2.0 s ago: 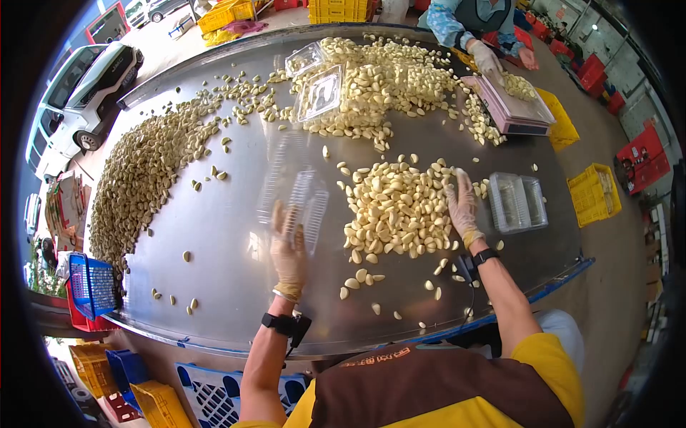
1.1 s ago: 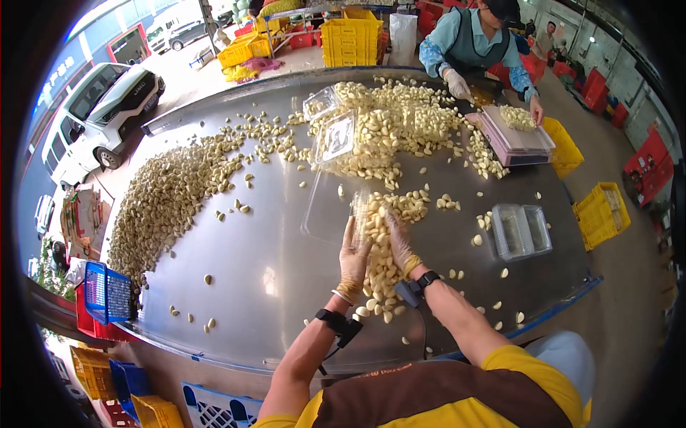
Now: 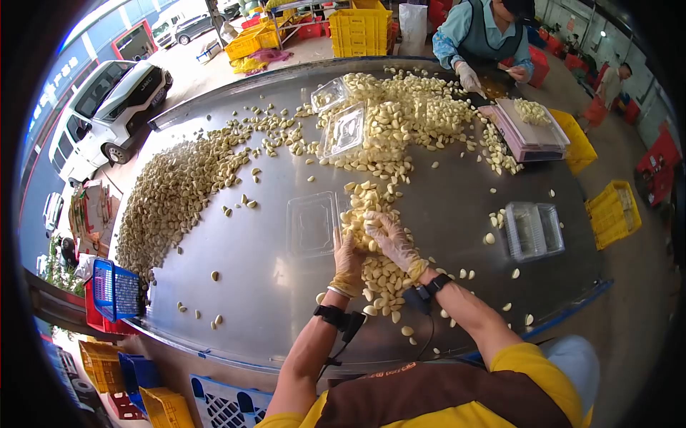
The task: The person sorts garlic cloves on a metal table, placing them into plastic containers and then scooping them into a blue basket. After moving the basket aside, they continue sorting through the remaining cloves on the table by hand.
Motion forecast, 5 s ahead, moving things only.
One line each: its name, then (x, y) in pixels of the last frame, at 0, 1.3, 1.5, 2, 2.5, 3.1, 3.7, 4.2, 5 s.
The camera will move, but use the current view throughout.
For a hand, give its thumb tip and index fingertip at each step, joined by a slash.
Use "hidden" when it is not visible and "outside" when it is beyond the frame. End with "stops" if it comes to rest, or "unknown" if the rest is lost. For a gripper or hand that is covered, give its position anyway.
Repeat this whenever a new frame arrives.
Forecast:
left hand: (351, 232)/(344, 222) (360, 243)/(358, 227) (323, 210)/(326, 197) (384, 295)/(364, 264) (369, 280)/(383, 279) (165, 261)/(165, 249) (396, 291)/(375, 256) (363, 218)/(346, 199) (342, 257)/(329, 242)
right hand: (369, 228)/(368, 220) (417, 239)/(411, 246) (360, 311)/(348, 292) (414, 281)/(412, 257) (379, 295)/(369, 275) (418, 267)/(416, 242) (388, 296)/(394, 252) (365, 221)/(362, 194) (389, 340)/(371, 319)

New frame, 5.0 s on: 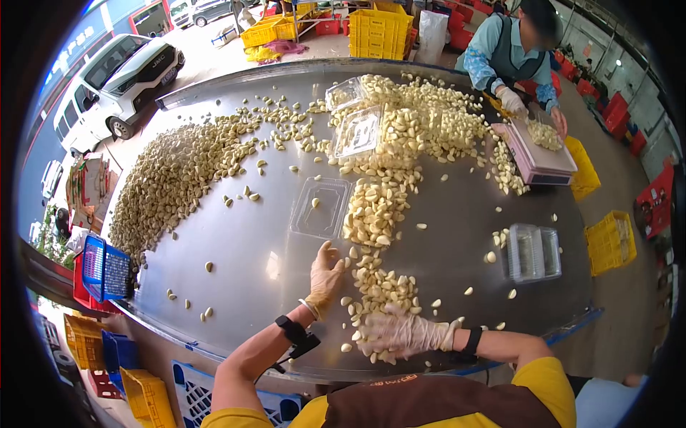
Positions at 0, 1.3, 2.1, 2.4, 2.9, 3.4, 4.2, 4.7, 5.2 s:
clear plastic clamshell container: (348, 210) (345, 209) (356, 225) (361, 219) (382, 237) (410, 240) (462, 148) (449, 111) (446, 121)
left hand: (344, 262)/(332, 245) (336, 228)/(331, 219) (369, 253)/(368, 255) (348, 246)/(350, 250) (376, 271)/(371, 246) (411, 276)/(400, 252) (463, 155)/(453, 145) (452, 117)/(450, 119) (318, 303)/(323, 295)
right hand: (384, 350)/(369, 328) (395, 200)/(396, 190) (405, 231)/(412, 223) (411, 233)/(417, 227) (430, 251)/(429, 252) (450, 254)/(439, 252) (494, 171)/(479, 160) (480, 124)/(480, 128) (513, 260)/(524, 254)

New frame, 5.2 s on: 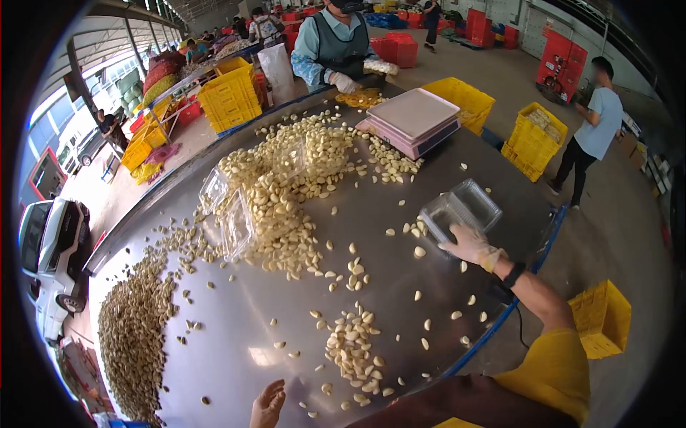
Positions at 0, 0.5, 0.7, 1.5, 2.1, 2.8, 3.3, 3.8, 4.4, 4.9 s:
stack of clear plastic containers: (460, 213) (447, 210) (446, 209) (406, 269) (441, 207) (264, 255) (172, 241) (177, 210) stops
left hand: (286, 392)/(288, 381) outside/(326, 422) outside/(331, 427) (309, 382)/(321, 376) (298, 375)/(310, 373) outside outside outside unknown
right hand: (438, 244)/(447, 230) (429, 249)/(434, 241) (428, 252)/(433, 235) (316, 403)/(311, 402) (444, 245)/(439, 225) (285, 370)/(275, 319) (157, 285)/(146, 275) (242, 373)/(216, 357) (459, 316)/(467, 303) (446, 337)/(454, 325)

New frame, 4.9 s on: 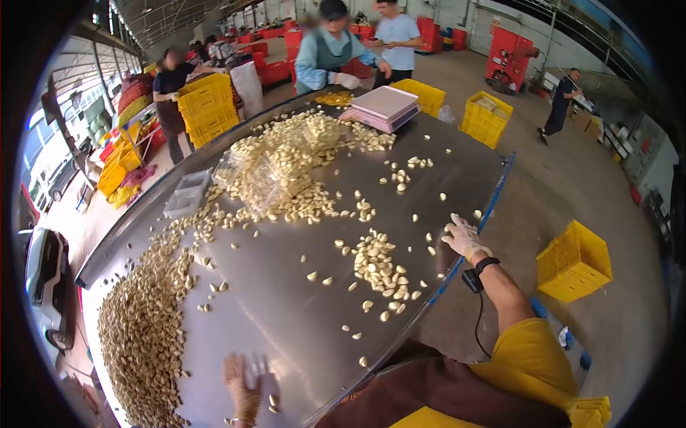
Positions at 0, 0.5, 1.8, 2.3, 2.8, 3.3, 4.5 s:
left hand: (260, 383)/(239, 356) (433, 280)/(430, 259) (396, 244)/(402, 230) (304, 291)/(295, 278) outside unknown
right hand: (446, 239)/(449, 229) (439, 231)/(441, 225) (405, 218)/(402, 221) (378, 201)/(366, 193) (313, 315)/(294, 314) (207, 371)/(198, 372) (153, 414)/(155, 410)

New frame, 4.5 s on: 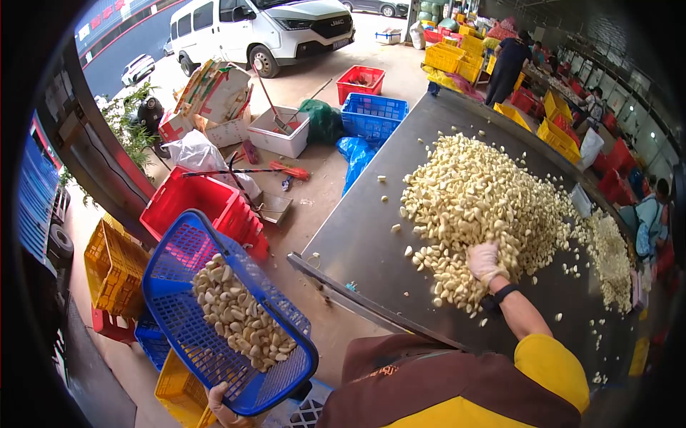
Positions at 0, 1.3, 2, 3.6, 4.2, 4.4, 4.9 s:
blue plastic mesh basket: (229, 312) (279, 204) (321, 191) (382, 234) (398, 239) (412, 247) (412, 247)
left hand: (225, 379)/(221, 355) (217, 243)/(227, 224) (274, 217)/(280, 203) (347, 258)/(342, 237) (389, 274)/(375, 259) (400, 285)/(380, 266) (473, 296)/(489, 292)
right hand: (470, 256)/(472, 255) (499, 262)/(499, 262) (446, 262)/(449, 259) (464, 236)/(469, 235) (525, 291)/(525, 286) (539, 279)/(538, 277) (523, 286)/(523, 284)

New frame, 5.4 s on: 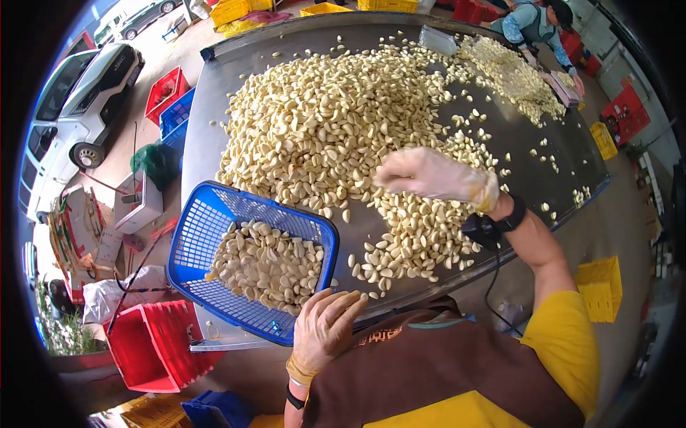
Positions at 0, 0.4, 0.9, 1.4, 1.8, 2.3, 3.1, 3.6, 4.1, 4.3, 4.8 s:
left hand: (348, 316)/(364, 299) (428, 274)/(422, 253) (497, 236)/(492, 237) (448, 214)/(451, 214) (470, 196)/(477, 197) (468, 200)/(472, 198) (476, 207)/(480, 204) (474, 196)/(476, 191) (462, 196)/(468, 192) (456, 201)/(463, 198) (459, 203)/(466, 198)
right hand: (396, 192)/(391, 187) (457, 223)/(457, 220) (497, 225)/(497, 226) (495, 168)/(491, 166) (494, 185)/(489, 179) (488, 162)/(483, 154) (480, 174)/(480, 171) (487, 175)/(486, 175) (467, 160)/(468, 159) (493, 168)/(491, 160) (482, 187)/(476, 177)

